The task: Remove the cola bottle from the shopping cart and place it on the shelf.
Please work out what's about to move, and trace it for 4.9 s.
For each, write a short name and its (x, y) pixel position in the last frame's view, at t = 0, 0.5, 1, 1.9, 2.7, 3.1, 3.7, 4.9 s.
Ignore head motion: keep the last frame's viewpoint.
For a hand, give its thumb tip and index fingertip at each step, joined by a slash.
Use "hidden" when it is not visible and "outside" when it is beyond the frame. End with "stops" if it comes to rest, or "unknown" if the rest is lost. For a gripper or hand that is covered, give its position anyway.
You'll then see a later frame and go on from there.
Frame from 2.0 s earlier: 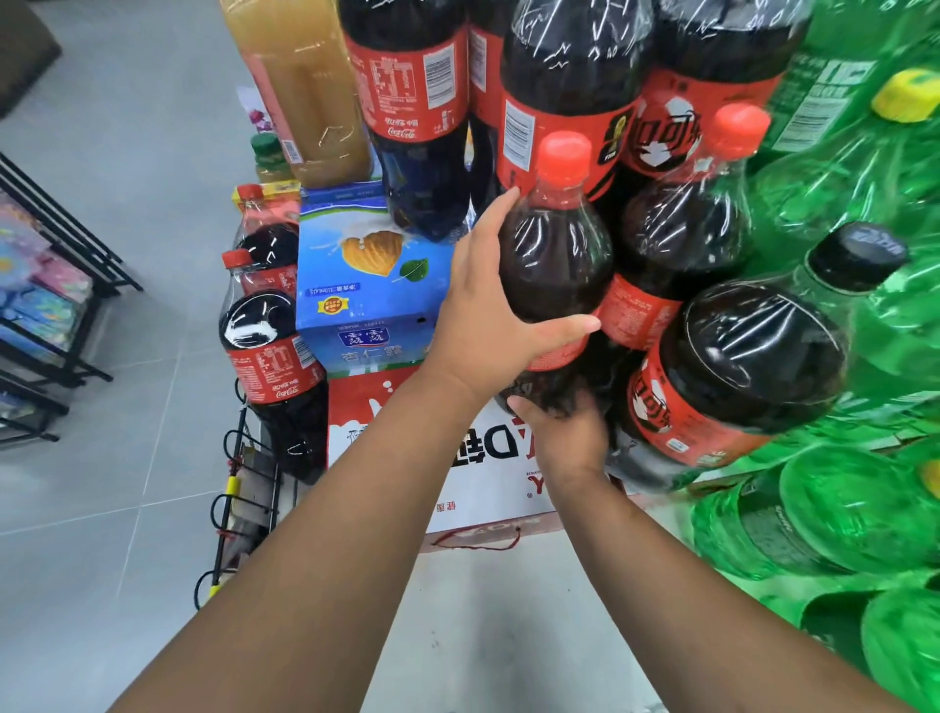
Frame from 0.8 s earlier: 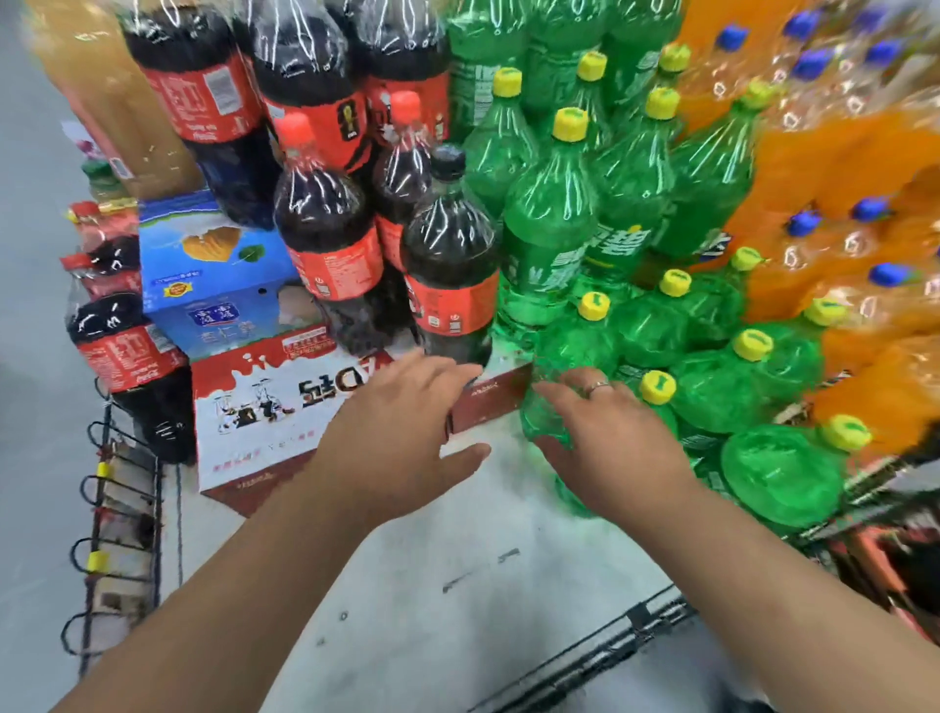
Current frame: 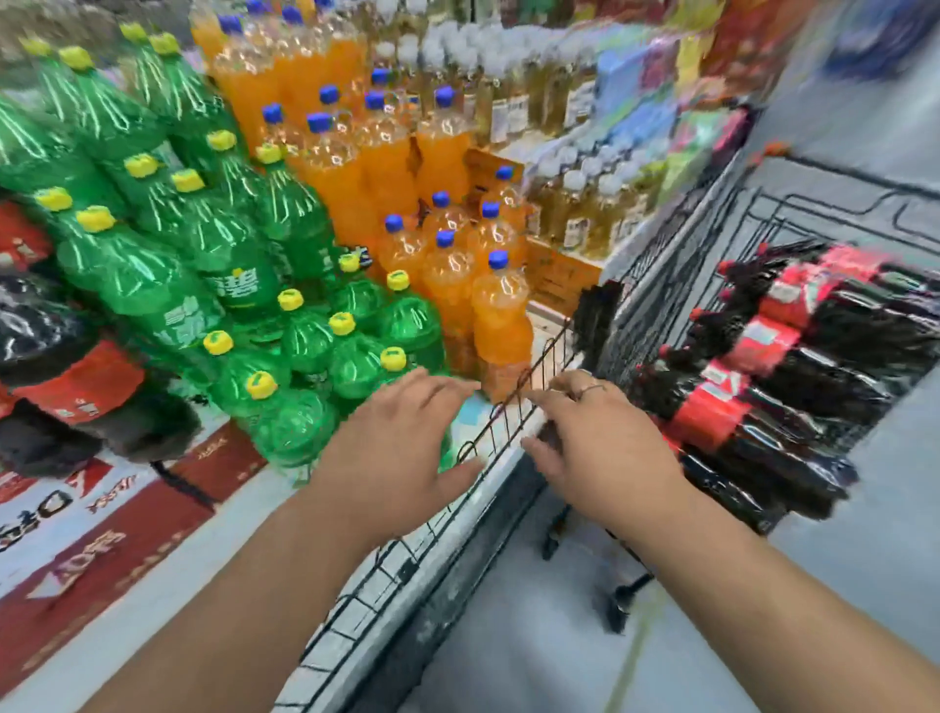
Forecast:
large red-capped cola bottle with FIFA label: (830, 309) (830, 309) (830, 309) (830, 309) (817, 296) (816, 295) (814, 283) (695, 269)
left hand: (496, 462)/(475, 402) (698, 429)/(699, 363) (766, 319)/(780, 270) (807, 273)/(776, 252) (807, 248)/(739, 285) (801, 248)/(735, 281) (785, 247)/(740, 257) (693, 229)/(605, 248)
right hand: (529, 432)/(533, 382) (740, 426)/(753, 389) (801, 341)/(823, 312) (858, 297)/(870, 271) (819, 329)/(849, 272) (823, 327)/(842, 271) (821, 316)/(848, 267) (726, 339)/(710, 273)

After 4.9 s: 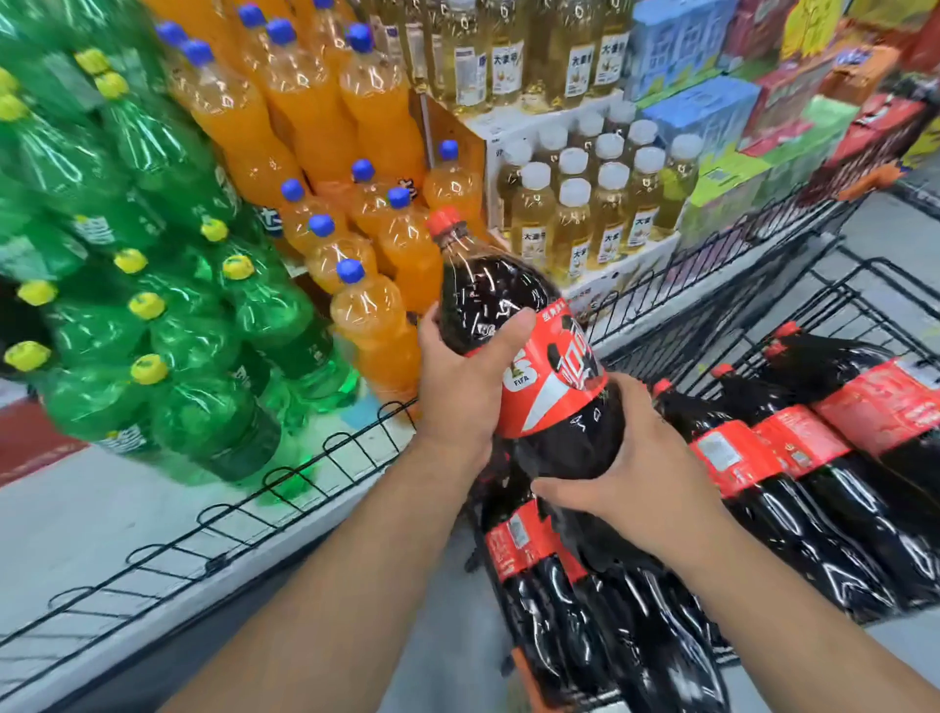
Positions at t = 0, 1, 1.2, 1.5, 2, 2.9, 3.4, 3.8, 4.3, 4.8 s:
large red-capped cola bottle with FIFA label: (546, 375) outside outside outside outside outside outside outside outside outside
left hand: (541, 320)/(470, 299) outside outside outside outside outside outside outside outside outside
right hand: (535, 496)/(592, 381) outside outside outside outside outside outside outside outside outside

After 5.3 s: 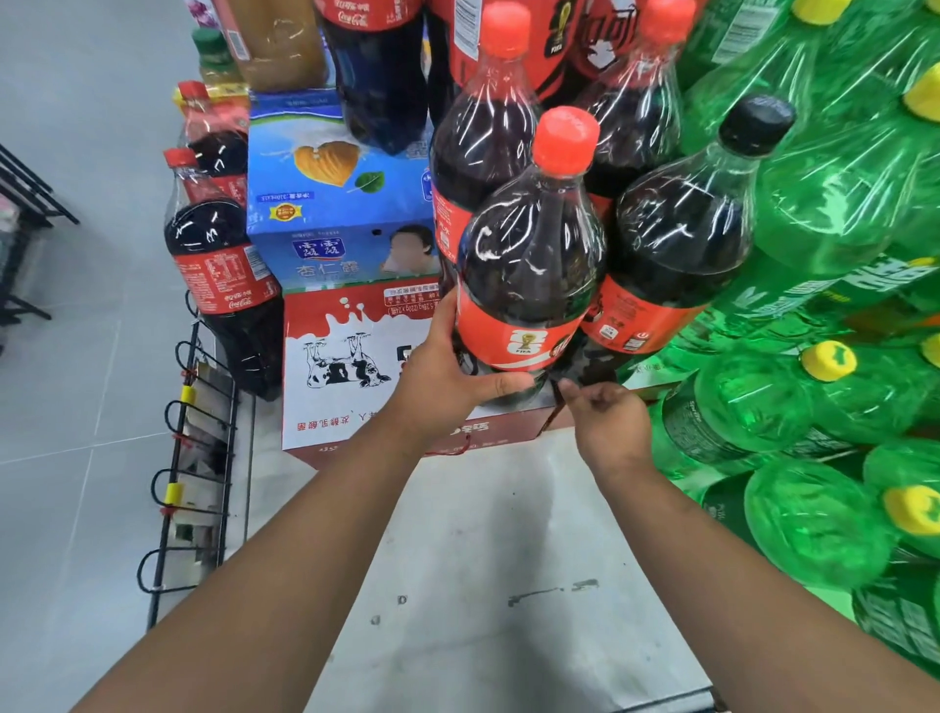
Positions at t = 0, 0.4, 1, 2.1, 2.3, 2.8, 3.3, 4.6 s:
left hand: (525, 384)/(474, 291) (528, 379)/(472, 288) (545, 466)/(513, 377) unknown
right hand: (566, 379)/(574, 406) (556, 398)/(574, 404) (623, 445)/(629, 424) outside outside outside outside outside

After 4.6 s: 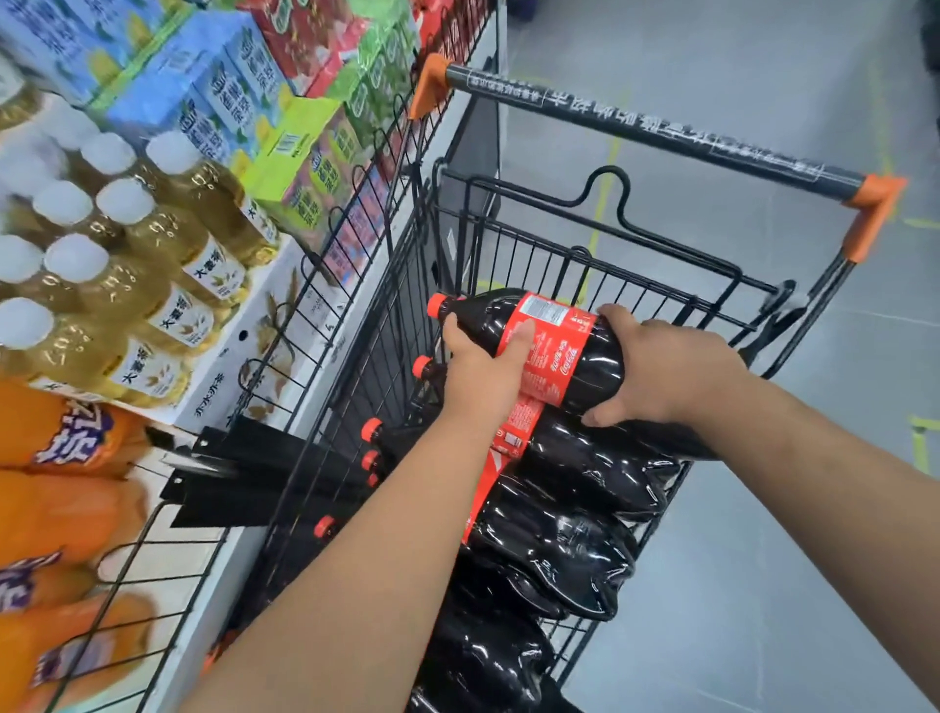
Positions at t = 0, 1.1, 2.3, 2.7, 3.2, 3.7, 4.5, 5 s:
large cola bottle with red cap: (573, 360) (315, 460) hidden hidden hidden hidden hidden hidden
left hand: (534, 318)/(448, 316) (298, 416)/(190, 373) unknown
right hand: (580, 425)/(601, 311) (311, 582)/(369, 415) unknown

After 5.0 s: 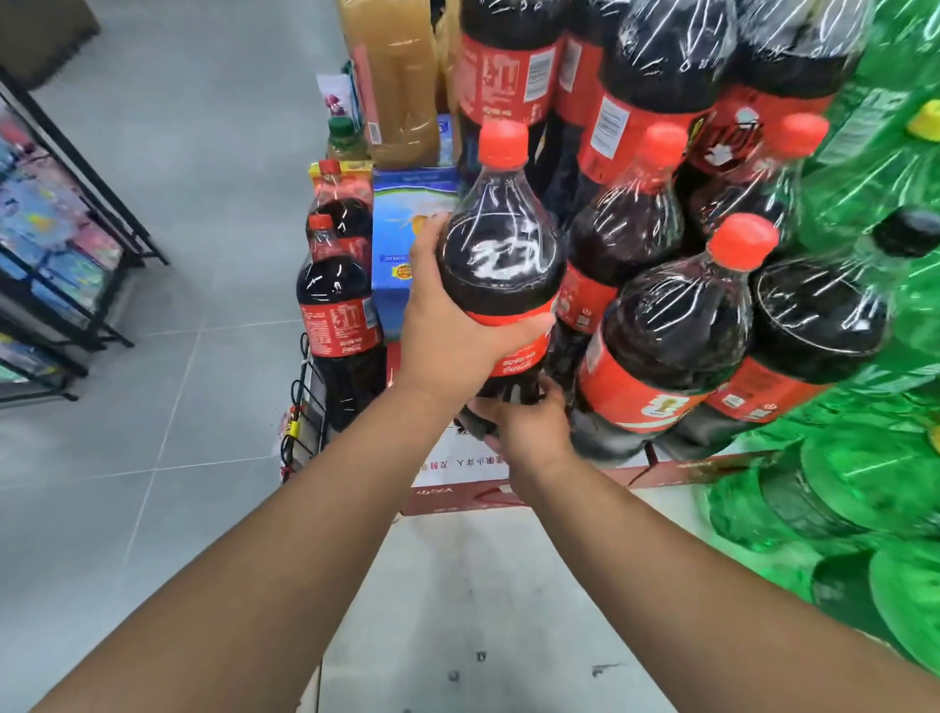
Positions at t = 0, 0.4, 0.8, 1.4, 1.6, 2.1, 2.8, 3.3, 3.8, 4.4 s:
large cola bottle with red cap: (502, 294) (507, 272) (512, 262) (512, 262) (509, 259) (510, 288) stops
left hand: (551, 318)/(454, 222) (545, 300)/(457, 218) (543, 296)/(462, 208) (535, 298)/(454, 205) (524, 302)/(456, 204) (485, 373)/(472, 261) outside outside unknown
right hand: (457, 402)/(509, 371) (461, 364)/(516, 349) (461, 350)/(509, 343) (461, 363)/(522, 340) (454, 377)/(521, 337) (498, 468)/(526, 366) outside outside unknown

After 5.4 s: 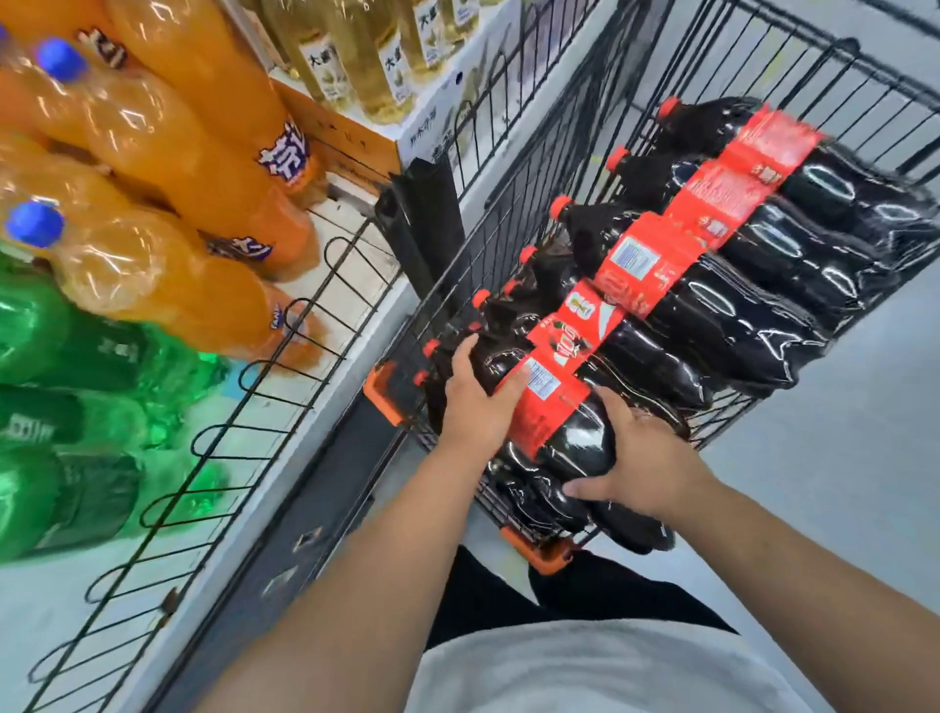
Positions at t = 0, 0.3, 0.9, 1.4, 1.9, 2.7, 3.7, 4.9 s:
large cola bottle with black cap: (558, 419) (556, 417) (500, 382) (361, 434) outside outside outside outside
left hand: (536, 367)/(475, 339) (540, 354)/(473, 357) (480, 312)/(411, 310) (300, 376)/(198, 369) outside outside outside outside
right hand: (561, 494)/(598, 383) (552, 489)/(589, 374) (508, 471)/(539, 333) (391, 561)/(375, 364) outside/(64, 647) outside outside outside

